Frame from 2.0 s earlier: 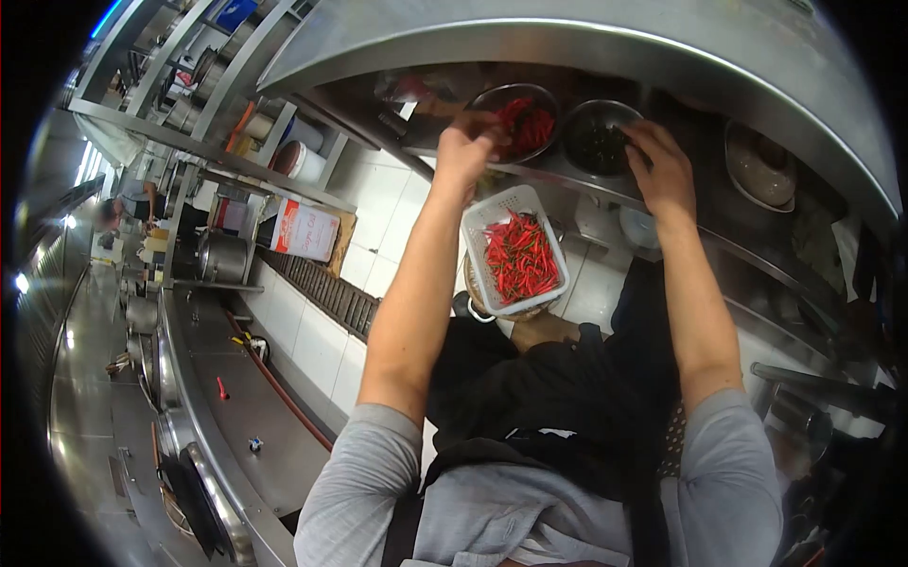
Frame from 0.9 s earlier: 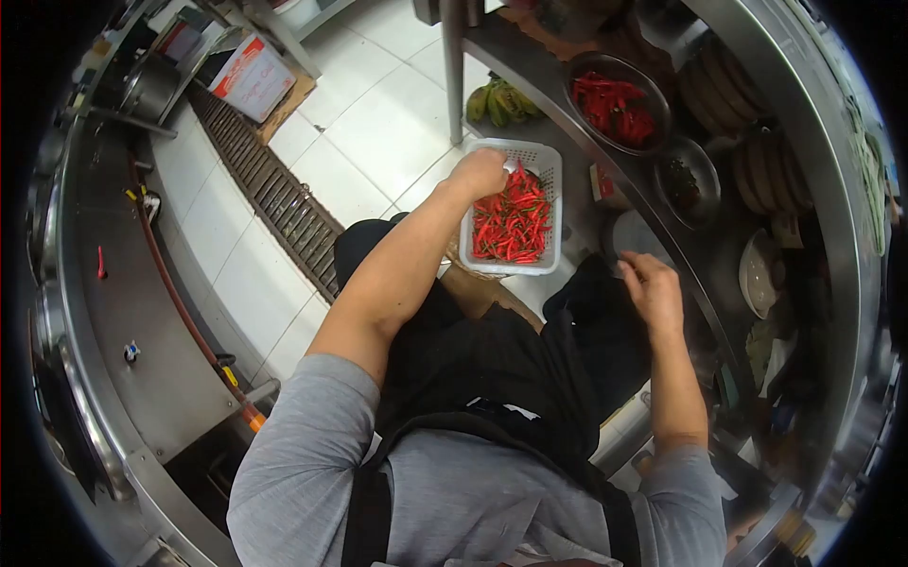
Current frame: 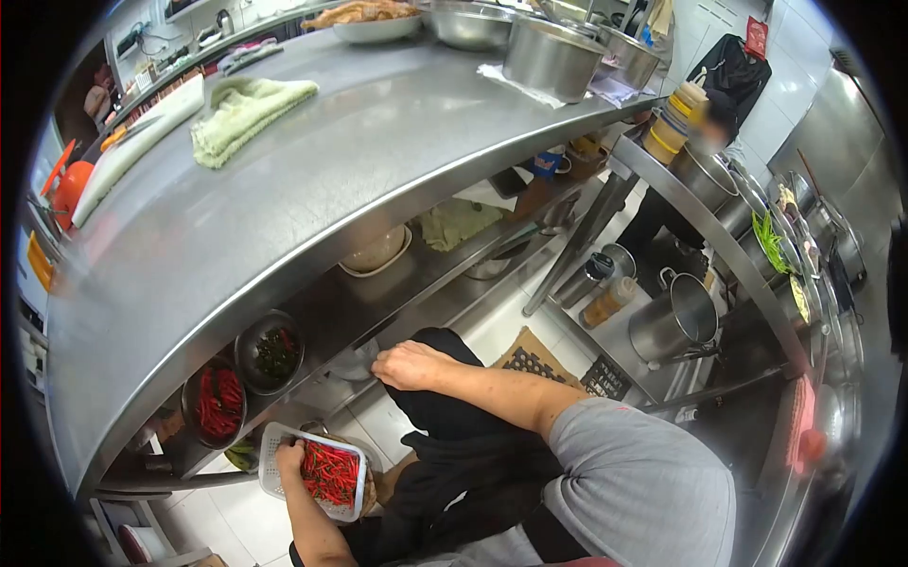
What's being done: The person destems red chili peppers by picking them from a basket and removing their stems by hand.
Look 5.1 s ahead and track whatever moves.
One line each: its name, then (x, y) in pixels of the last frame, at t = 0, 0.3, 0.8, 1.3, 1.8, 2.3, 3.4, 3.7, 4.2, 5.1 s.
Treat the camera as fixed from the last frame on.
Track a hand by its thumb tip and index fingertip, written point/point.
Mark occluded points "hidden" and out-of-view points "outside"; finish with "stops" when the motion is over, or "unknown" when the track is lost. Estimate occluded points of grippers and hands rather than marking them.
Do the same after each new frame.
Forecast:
left hand: (300, 436)/(293, 432) (299, 441)/(291, 439) (318, 469)/(309, 466) (290, 450)/(280, 459) (288, 453)/(279, 466) (287, 456)/(282, 468) (288, 462)/(284, 467) (287, 465)/(282, 465) (296, 467)/(287, 463) (306, 476)/(295, 465)
right hand: (383, 372)/(389, 368) (375, 392)/(379, 385) (383, 411)/(389, 406) (390, 406)/(393, 402) (385, 403)/(387, 400) stops

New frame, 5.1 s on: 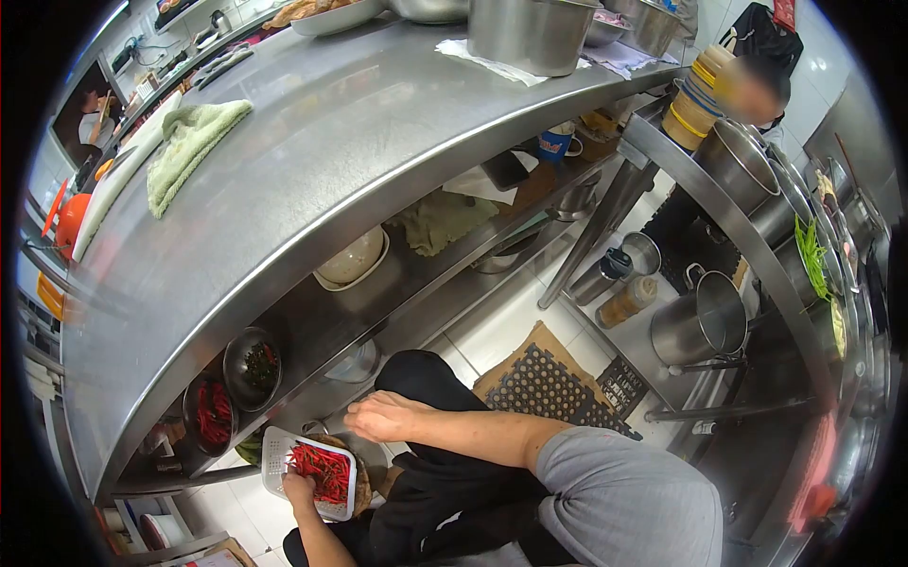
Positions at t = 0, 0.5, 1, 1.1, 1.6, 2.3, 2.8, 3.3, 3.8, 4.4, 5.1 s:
left hand: (305, 475)/(295, 464) (320, 482)/(307, 472) (291, 458)/(282, 456) (291, 452)/(284, 453) (298, 448)/(290, 445) (298, 450)/(292, 454) (300, 460)/(294, 461) (300, 464)/(294, 463) stops

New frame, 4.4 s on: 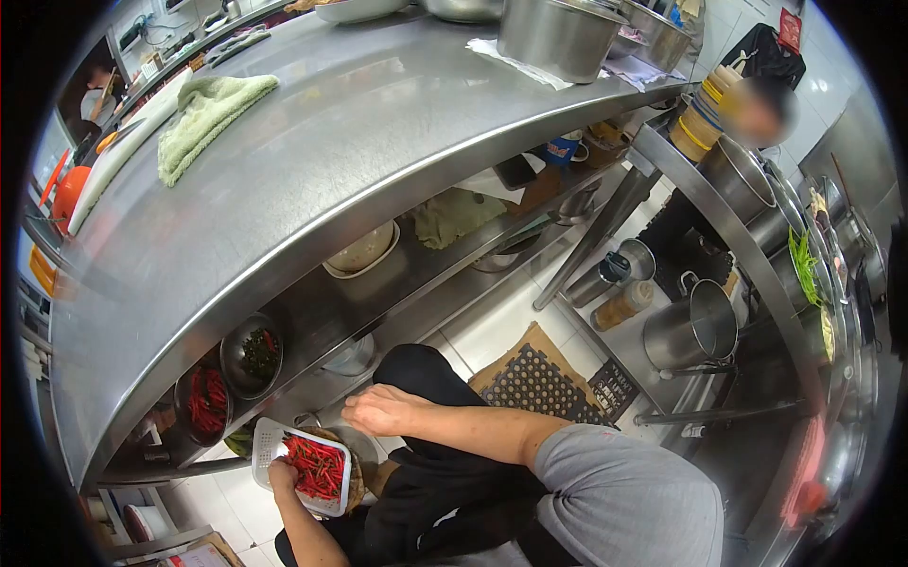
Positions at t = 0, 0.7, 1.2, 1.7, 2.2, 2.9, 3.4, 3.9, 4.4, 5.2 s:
left hand: (287, 464)/(290, 460) (287, 463)/(290, 460) (293, 469)/(295, 466) (295, 468)/(294, 467) (292, 470)/(294, 466) (293, 471)/(294, 467) (296, 469)/(296, 466) (297, 474)/(297, 474) (301, 478)/(299, 475) (273, 443)/(274, 441)

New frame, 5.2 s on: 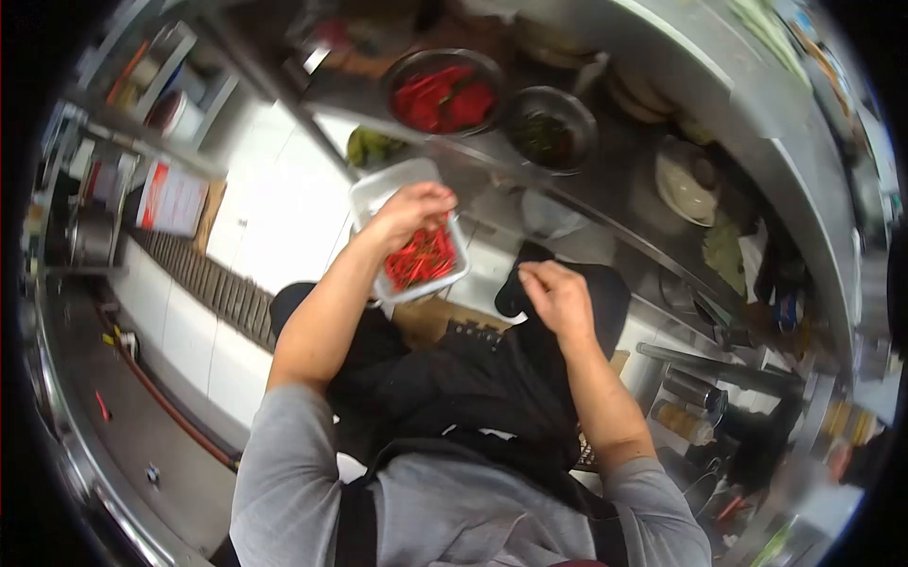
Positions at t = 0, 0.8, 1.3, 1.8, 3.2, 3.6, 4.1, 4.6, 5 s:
handful of red chili peppers: (437, 210) (419, 220) (446, 225) (428, 214) hidden hidden hidden hidden hidden
handful of red chili peppers: hidden hidden hidden hidden hidden hidden (399, 213) (421, 253) (458, 256)
left hand: (452, 197)/(449, 196) (435, 212)/(427, 212) (442, 206)/(444, 209) (421, 194)/(424, 196) (395, 198)/(389, 193) (397, 204)/(392, 205) (414, 200)/(413, 202) (434, 231)/(433, 233) (458, 246)/(457, 244)
right hand: (526, 271)/(525, 265) (440, 230)/(439, 230) (462, 233)/(458, 230) (476, 233)/(471, 222) (565, 302)/(565, 297) (568, 290)/(568, 285) (417, 489)/(410, 479) (468, 292)/(475, 267) (463, 266)/(461, 263)

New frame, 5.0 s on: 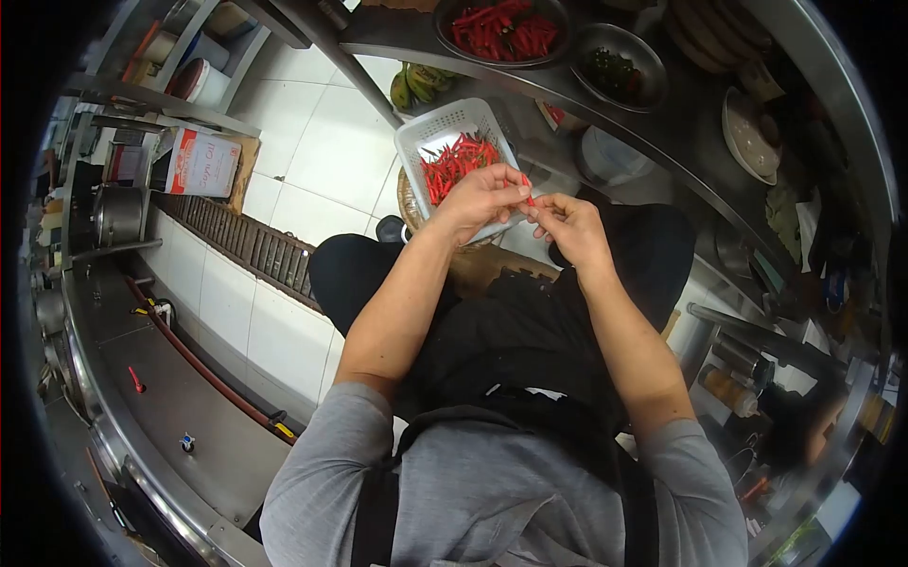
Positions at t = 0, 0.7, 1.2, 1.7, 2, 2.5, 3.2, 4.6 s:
handful of red chili peppers: (526, 196) (523, 198) (451, 144) (436, 140) (426, 137) (453, 153) (498, 182) (467, 36)
left hand: (526, 184)/(525, 182) (521, 179)/(530, 181) (456, 127)/(454, 130) (459, 144)/(457, 137) (430, 114)/(430, 115) (465, 133)/(453, 136) (501, 158)/(499, 165) (486, 24)/(485, 29)
right hand: (531, 206)/(528, 203) (540, 208)/(536, 201) (678, 75)/(679, 58) (653, 208)/(654, 199) (632, 185)/(632, 178) unknown

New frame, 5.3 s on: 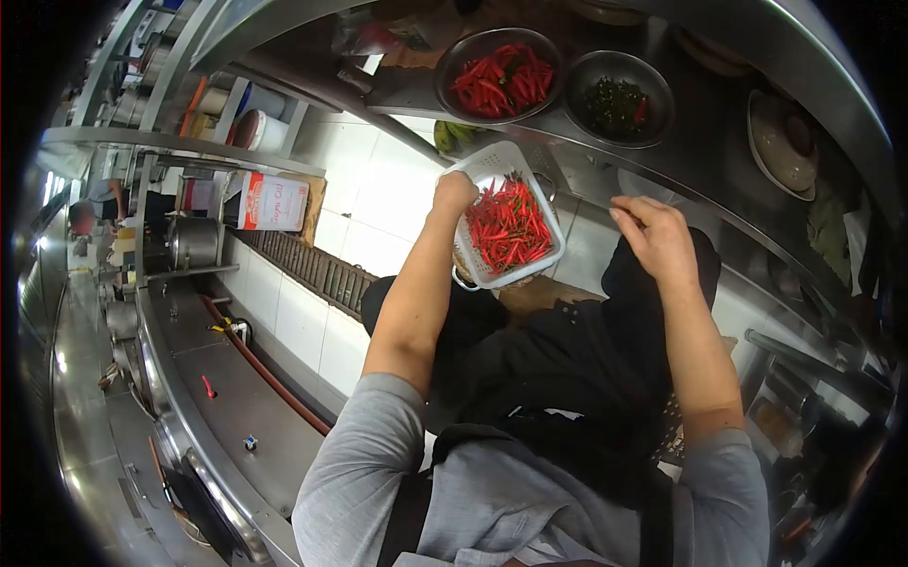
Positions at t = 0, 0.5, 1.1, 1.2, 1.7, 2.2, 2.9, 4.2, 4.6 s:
handful of red chili peppers: hidden hidden hidden (487, 211) (501, 244) (536, 246) (526, 252) hidden hidden
left hand: (472, 185)/(467, 181) (494, 187)/(485, 181) (487, 200)/(484, 195) (489, 216)/(483, 211) (511, 220)/(508, 223) (534, 237)/(531, 240) (518, 234)/(522, 239) (478, 173)/(475, 173) (493, 194)/(483, 192)
right hand: (619, 209)/(619, 199) (610, 194)/(611, 187) (610, 197)/(610, 188) (609, 197)/(609, 188) (547, 240)/(550, 230) (555, 250)/(556, 250) (549, 256)/(545, 255) (645, 162)/(650, 144) (599, 212)/(599, 202)

